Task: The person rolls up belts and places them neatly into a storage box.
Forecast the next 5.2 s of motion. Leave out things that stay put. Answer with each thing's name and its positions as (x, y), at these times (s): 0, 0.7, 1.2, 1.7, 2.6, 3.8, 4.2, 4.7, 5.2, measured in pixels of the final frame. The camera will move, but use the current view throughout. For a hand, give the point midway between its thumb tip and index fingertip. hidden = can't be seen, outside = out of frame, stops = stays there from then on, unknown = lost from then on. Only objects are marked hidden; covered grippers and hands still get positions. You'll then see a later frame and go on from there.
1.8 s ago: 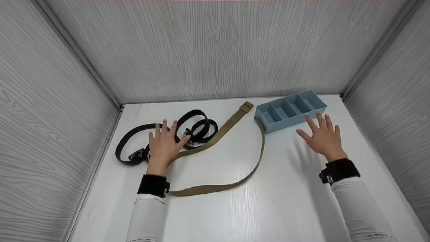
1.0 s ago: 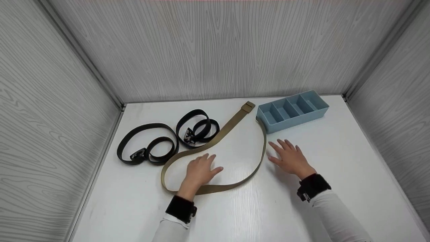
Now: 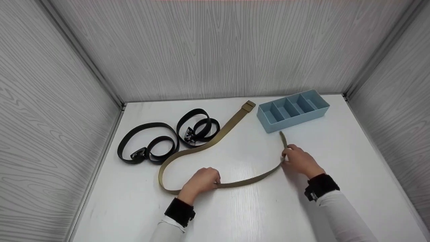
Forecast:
tan fabric belt: (161, 177) (161, 179) (161, 177) (162, 177) (165, 179) (166, 180) (167, 181) stops
left hand: (215, 181) (231, 167) (246, 145) (246, 149) (240, 154) (239, 150) (240, 153) (241, 155) (242, 163)
right hand: (280, 157) (272, 152) (259, 149) (256, 151) (262, 150) (250, 155) stops

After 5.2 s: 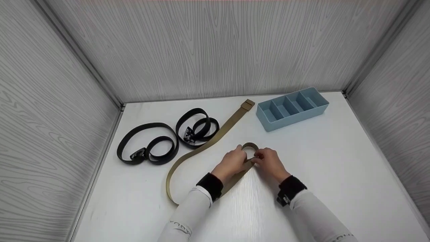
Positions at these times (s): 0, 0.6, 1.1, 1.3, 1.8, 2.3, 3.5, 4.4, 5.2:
tan fabric belt: (169, 183) (170, 183) (171, 182) (172, 182) (176, 178) (179, 177) (172, 181) stops
left hand: (241, 162) (243, 164) (244, 164) (245, 164) (224, 177) (204, 170) (243, 163) (243, 171) (243, 171)
right hand: (250, 155) (257, 159) (257, 159) (254, 162) (265, 159) (281, 160) (257, 168) (254, 166) (257, 171)

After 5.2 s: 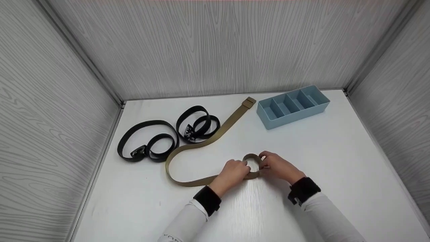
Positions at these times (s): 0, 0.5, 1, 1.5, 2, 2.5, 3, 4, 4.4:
tan fabric belt: (172, 179) (172, 178) (173, 175) (174, 173) (176, 171) (180, 170) (182, 170) (176, 170) (161, 168)
left hand: (243, 169) (243, 169) (240, 171) (243, 170) (240, 170) (245, 173) (243, 171) (220, 176) (190, 174)
right hand: (257, 169) (255, 167) (254, 167) (250, 168) (252, 161) (254, 157) (252, 158) (251, 164) (241, 151)

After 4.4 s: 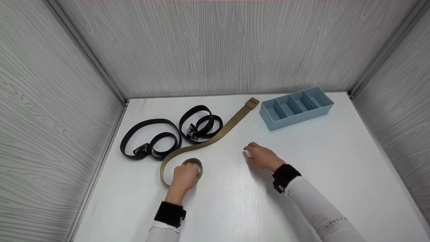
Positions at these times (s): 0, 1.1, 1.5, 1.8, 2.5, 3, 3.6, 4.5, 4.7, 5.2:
tan fabric belt: (163, 167) (166, 161) (168, 158) (168, 157) (169, 156) (185, 156) (204, 157) (218, 151) (218, 149) (218, 140)
left hand: (192, 173) (193, 178) (194, 179) (194, 179) (193, 178) (195, 179) (196, 177) (203, 174) (207, 174) (212, 171)
right hand: (244, 151) (223, 134) (223, 136) (221, 138) (220, 138) (232, 157) (265, 177) (292, 156) (289, 155) (246, 150)

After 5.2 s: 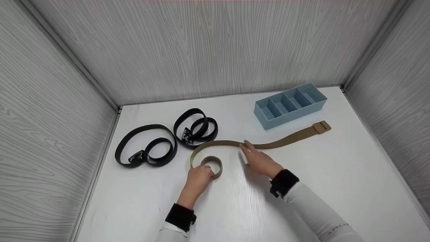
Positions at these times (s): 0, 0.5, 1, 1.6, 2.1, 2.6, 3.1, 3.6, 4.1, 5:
tan fabric belt: (214, 143) (216, 153) (215, 148) (213, 146) (212, 149) (212, 153) (218, 160) (218, 161) (222, 162) (223, 163)
left hand: (209, 175) (204, 173) (205, 171) (212, 173) (198, 164) (200, 160) (207, 161) (207, 161) (210, 161) (213, 162)
right hand: (242, 151) (243, 149) (237, 146) (215, 167) (214, 169) (217, 161) (219, 160) (222, 166) (223, 166) (227, 165)

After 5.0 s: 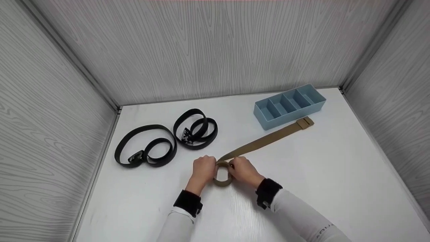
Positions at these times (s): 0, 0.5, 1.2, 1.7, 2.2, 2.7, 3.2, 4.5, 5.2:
tan fabric belt: (222, 163) (225, 162) (227, 161) (228, 161) (229, 161) (231, 159) (232, 162) stops
left hand: (213, 162) (215, 161) (216, 161) (218, 160) (218, 160) (219, 157) (221, 160) (224, 161) (226, 162)
right hand: (227, 165) (226, 162) (229, 165) (228, 162) (231, 162) stops

